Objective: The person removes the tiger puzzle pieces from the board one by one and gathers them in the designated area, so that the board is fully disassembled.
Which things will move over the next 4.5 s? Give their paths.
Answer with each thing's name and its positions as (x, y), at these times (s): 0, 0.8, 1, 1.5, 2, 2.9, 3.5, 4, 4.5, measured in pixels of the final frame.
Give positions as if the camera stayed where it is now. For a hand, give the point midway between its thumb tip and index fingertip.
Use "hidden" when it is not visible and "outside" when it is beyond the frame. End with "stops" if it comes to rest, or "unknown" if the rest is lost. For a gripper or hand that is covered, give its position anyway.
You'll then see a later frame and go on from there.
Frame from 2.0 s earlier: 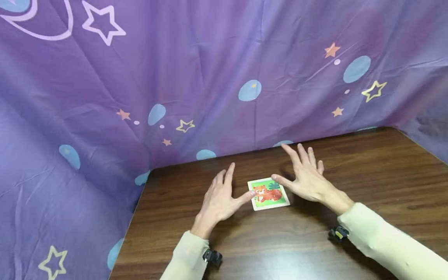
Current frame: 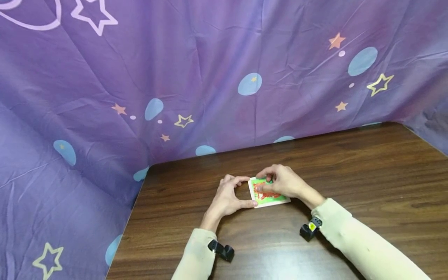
green and orange corner puzzle piece: (257, 183) (257, 182) (257, 182) (256, 182) (257, 181) (255, 181) (256, 179) (271, 173) (304, 153)
right hand: (262, 183) (261, 183) (261, 183) (262, 182) (263, 182) (264, 181) (264, 180) (280, 172) (311, 153)

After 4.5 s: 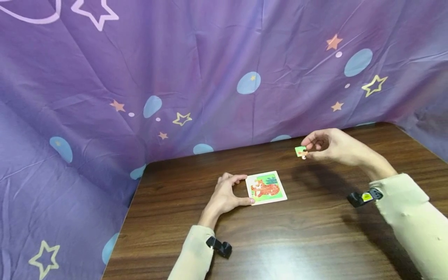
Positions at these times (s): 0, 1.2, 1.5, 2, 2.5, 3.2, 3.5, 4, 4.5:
green and orange corner puzzle piece: (301, 152) (327, 170) stops
right hand: (308, 152) (334, 170) (334, 170) (334, 169) (333, 169) (334, 168) (334, 164) (316, 140) (277, 154)

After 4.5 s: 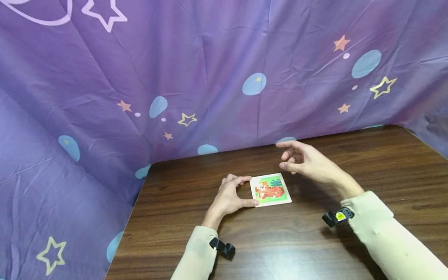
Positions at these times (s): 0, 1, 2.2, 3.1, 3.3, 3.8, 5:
right hand: (283, 156) (267, 180) (266, 190) (267, 190) (267, 190) (267, 190) (267, 186)

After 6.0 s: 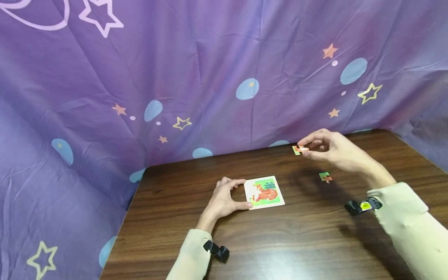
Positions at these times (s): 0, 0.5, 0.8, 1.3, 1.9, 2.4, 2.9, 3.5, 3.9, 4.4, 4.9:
tiger face edge puzzle piece: (300, 149) (322, 162) (324, 179) (328, 188) (332, 189) stops
right hand: (305, 149) (327, 160) (329, 177) (333, 184) (337, 186) (336, 186) (336, 186) (338, 172) (324, 153) (284, 159) (266, 176)

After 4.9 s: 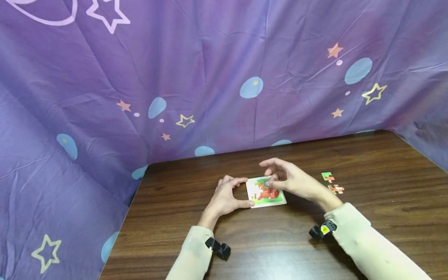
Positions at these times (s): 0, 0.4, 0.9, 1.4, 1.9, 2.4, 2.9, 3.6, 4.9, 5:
light green corner puzzle piece with tiger paws: (258, 200) (258, 200) (258, 200) (258, 200) (257, 200) (257, 199) (257, 198) (256, 196) (267, 170) (272, 164)
right hand: (269, 175) (266, 183) (265, 193) (263, 199) (263, 199) (262, 198) (262, 197) (263, 196) (273, 171) (278, 166)

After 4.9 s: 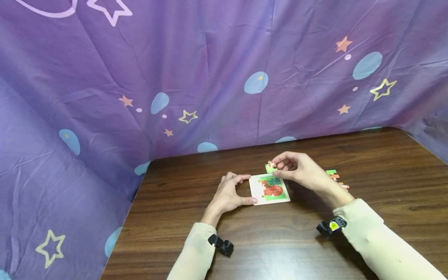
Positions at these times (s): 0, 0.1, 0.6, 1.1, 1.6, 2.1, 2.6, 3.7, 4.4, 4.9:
light green corner puzzle piece with tiger paws: (271, 167) (276, 162) (306, 147) (332, 154) (345, 182) (348, 196) (348, 202) stops
right hand: (278, 168) (282, 164) (311, 148) (337, 155) (351, 181) (354, 194) (353, 200) (354, 199) (354, 198) (351, 177)

